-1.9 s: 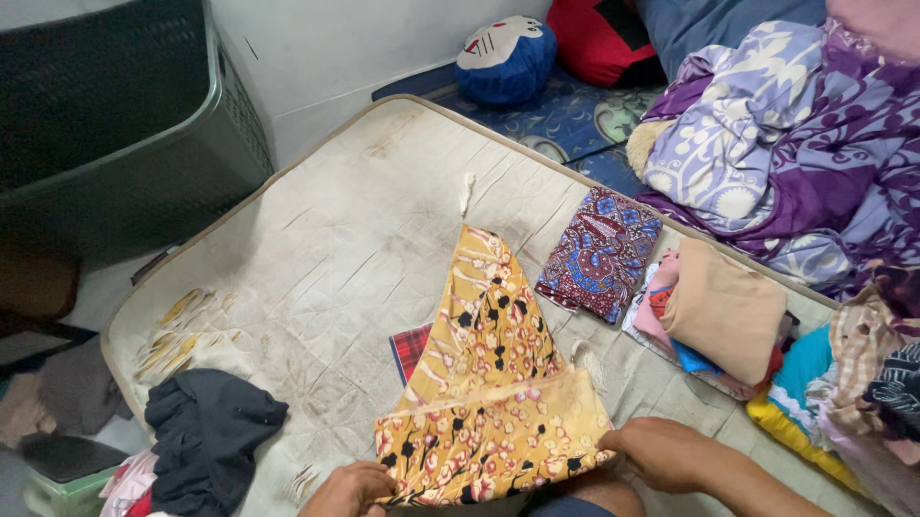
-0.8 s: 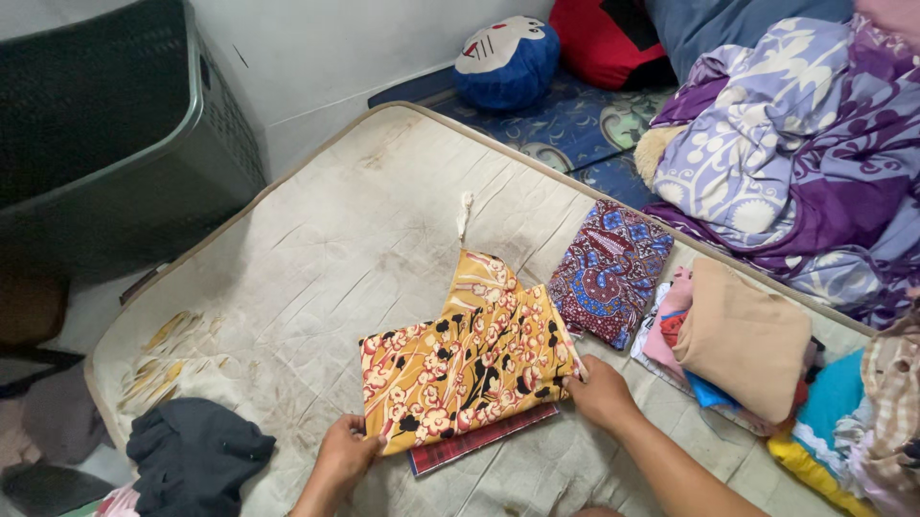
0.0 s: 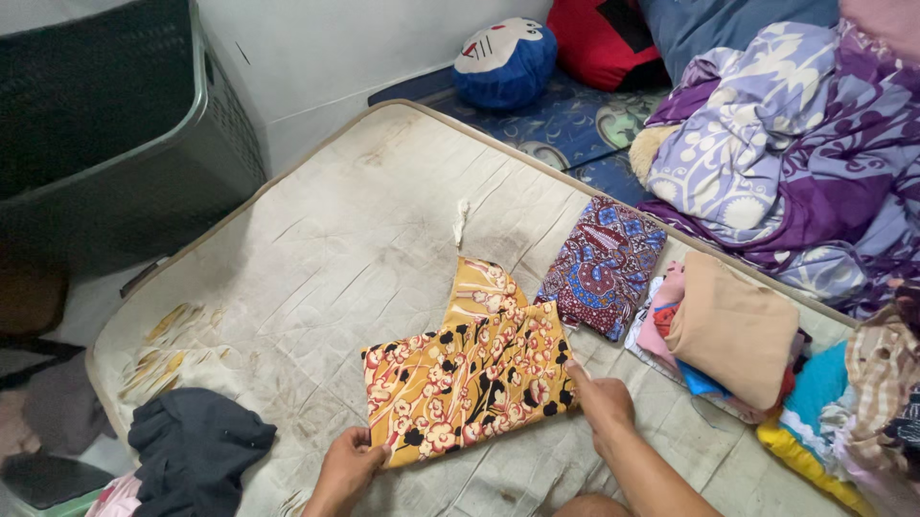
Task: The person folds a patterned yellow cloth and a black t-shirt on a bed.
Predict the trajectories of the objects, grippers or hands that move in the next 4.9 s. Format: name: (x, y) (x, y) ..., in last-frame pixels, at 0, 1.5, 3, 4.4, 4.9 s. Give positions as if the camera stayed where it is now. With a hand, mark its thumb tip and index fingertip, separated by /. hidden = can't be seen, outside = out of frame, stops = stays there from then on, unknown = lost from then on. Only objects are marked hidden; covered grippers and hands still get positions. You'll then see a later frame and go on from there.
yellow patterned cloth: (471, 373) (457, 320) (446, 320) (666, 407) (702, 337)
left hand: (385, 448)/(378, 441) (484, 363)/(473, 324) (473, 337)/(455, 304) (674, 351)/(695, 360) (701, 303)/(703, 292)
right hand: (567, 367)/(578, 400) (558, 351)/(559, 335) (526, 337)/(520, 302) (817, 416)/(754, 377) (755, 337)/(756, 335)

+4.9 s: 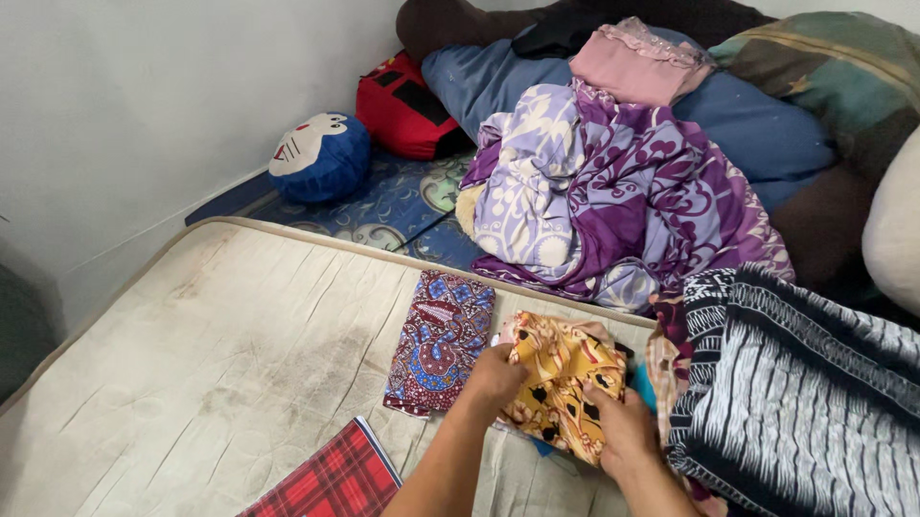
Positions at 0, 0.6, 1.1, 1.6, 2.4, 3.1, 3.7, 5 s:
yellow patterned cloth: (563, 381) (605, 376) (577, 374) stops
left hand: (530, 366)/(533, 351) (303, 475)/(295, 450) outside outside outside unknown
right hand: (589, 382)/(594, 375) (479, 412)/(501, 343) (428, 495)/(417, 416) outside (852, 510)/outside unknown

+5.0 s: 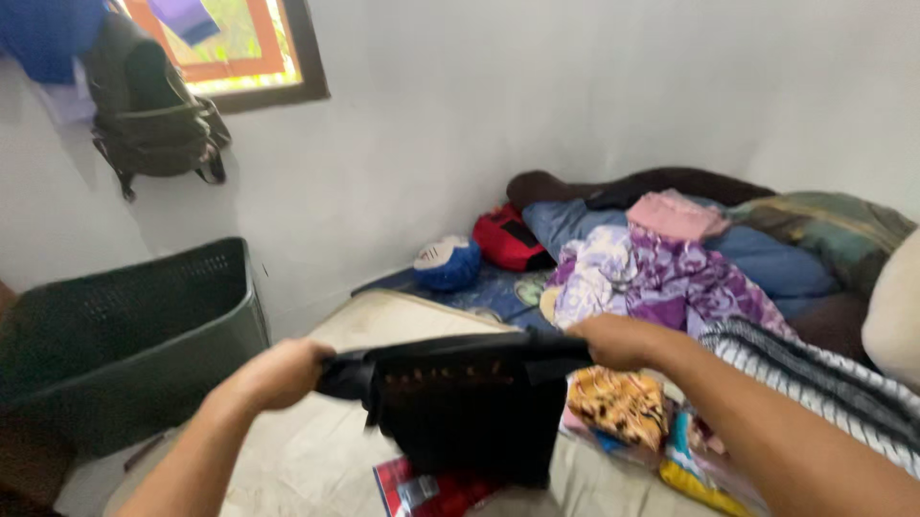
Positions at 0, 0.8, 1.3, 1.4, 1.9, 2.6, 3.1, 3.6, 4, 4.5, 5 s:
black Gucci t-shirt: (467, 405) (458, 403) (469, 382) (465, 385) (462, 460) (526, 431) (521, 408) (512, 384) (508, 398) (514, 392) (523, 421)
left hand: (321, 369)/(333, 372) (320, 313)/(315, 319) (333, 291)/(336, 295) (331, 286)/(329, 290) (377, 377)/(369, 354) (542, 338)/(548, 350) (427, 270)/(432, 284) (357, 248)/(366, 264) (340, 250)/(347, 276) (347, 255)/(359, 282) (436, 245)/(451, 273)
right hand: (591, 354)/(572, 355) (565, 309)/(562, 310) (632, 296)/(635, 303) (634, 305)/(637, 310) (616, 406)/(609, 399) (577, 416)/(560, 368) (633, 408)/(643, 396) (704, 397)/(711, 397) (707, 392)/(737, 375) (728, 380)/(736, 374) (663, 360)/(662, 335)

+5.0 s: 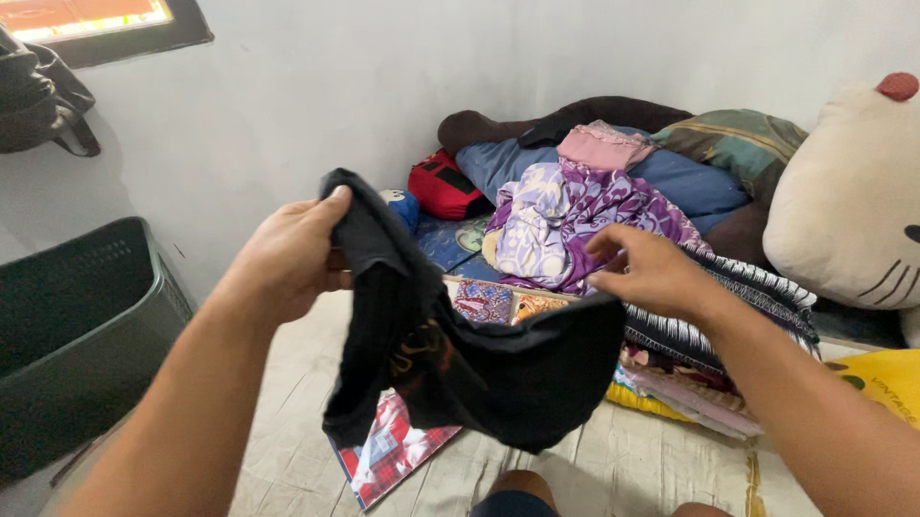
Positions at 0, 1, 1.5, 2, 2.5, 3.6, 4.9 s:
black Gucci t-shirt: (460, 359) (494, 300) (481, 308) (453, 208) (554, 53) outside hidden
left hand: (341, 191)/(365, 220) (361, 175)/(327, 214) (331, 205)/(319, 197) (352, 131)/(336, 138) outside/(449, 14) outside unknown
right hand: (588, 278)/(587, 255) (631, 185)/(629, 181) (609, 234)/(627, 199) (558, 157)/(557, 146) (705, 38)/(701, 31) outside unknown

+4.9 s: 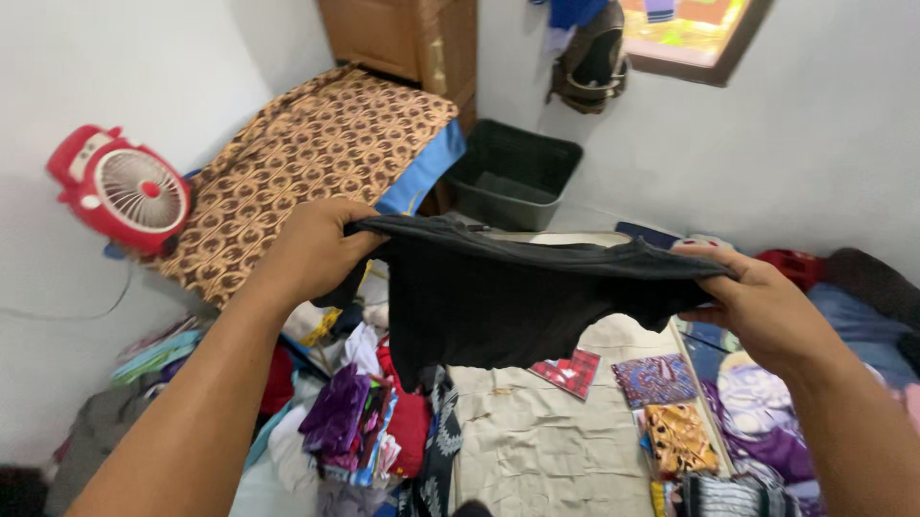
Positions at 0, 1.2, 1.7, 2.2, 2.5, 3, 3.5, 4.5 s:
black Gucci t-shirt: (503, 294) (378, 159) (313, 232) (305, 245) (301, 216) (288, 159) (300, 125) (275, 146)
left hand: (379, 238)/(383, 227) (334, 233)/(340, 241) (304, 312)/(303, 326) (310, 356)/(305, 369) (259, 312)/(258, 318) (164, 230)/(158, 224) (166, 168)/(101, 129) (156, 131)/(103, 114)
right hand: (695, 272)/(670, 254) (306, 61)/(293, 59) (404, 212)/(383, 199) (379, 198)/(381, 194) (372, 161)/(370, 164) (345, 95)/(338, 96) (354, 70)/(339, 66) (329, 71)/(328, 77)

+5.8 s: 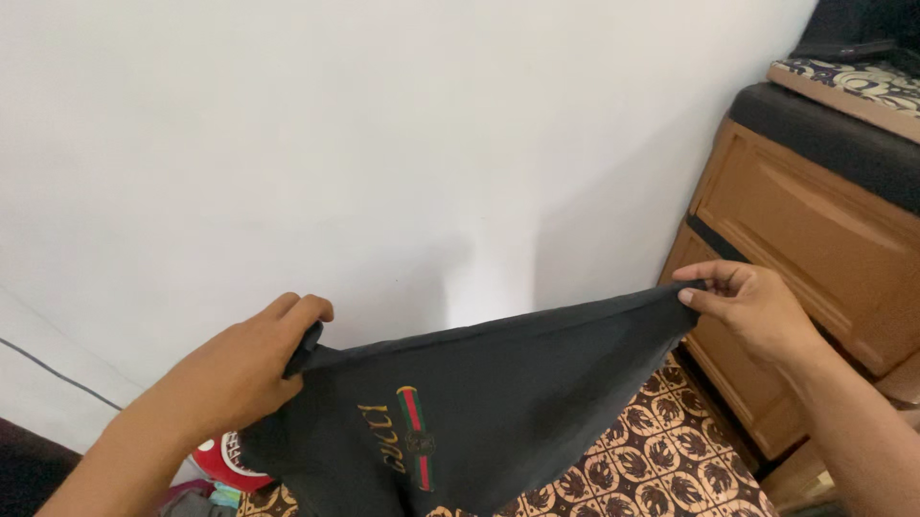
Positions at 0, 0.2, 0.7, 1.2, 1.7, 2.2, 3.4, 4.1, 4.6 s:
black Gucci t-shirt: (482, 402) (477, 401) (470, 227) (492, 338) (499, 361) (488, 207) (475, 330) (490, 418) (495, 419)
left hand: (299, 377)/(327, 323) (298, 347)/(310, 337) (213, 159)/(185, 76) (272, 250)/(279, 245) (305, 270)/(297, 249) (285, 297)/(314, 292) (319, 420)/(337, 366) outside/(378, 511) outside
right hand: (682, 297)/(676, 284) (681, 298)/(676, 289) (723, 115)/(727, 100) (731, 225)/(715, 228) (720, 240)/(710, 250) (747, 306)/(725, 303) (677, 345)/(653, 329) (646, 458)/(658, 453) (658, 474)/(668, 476)

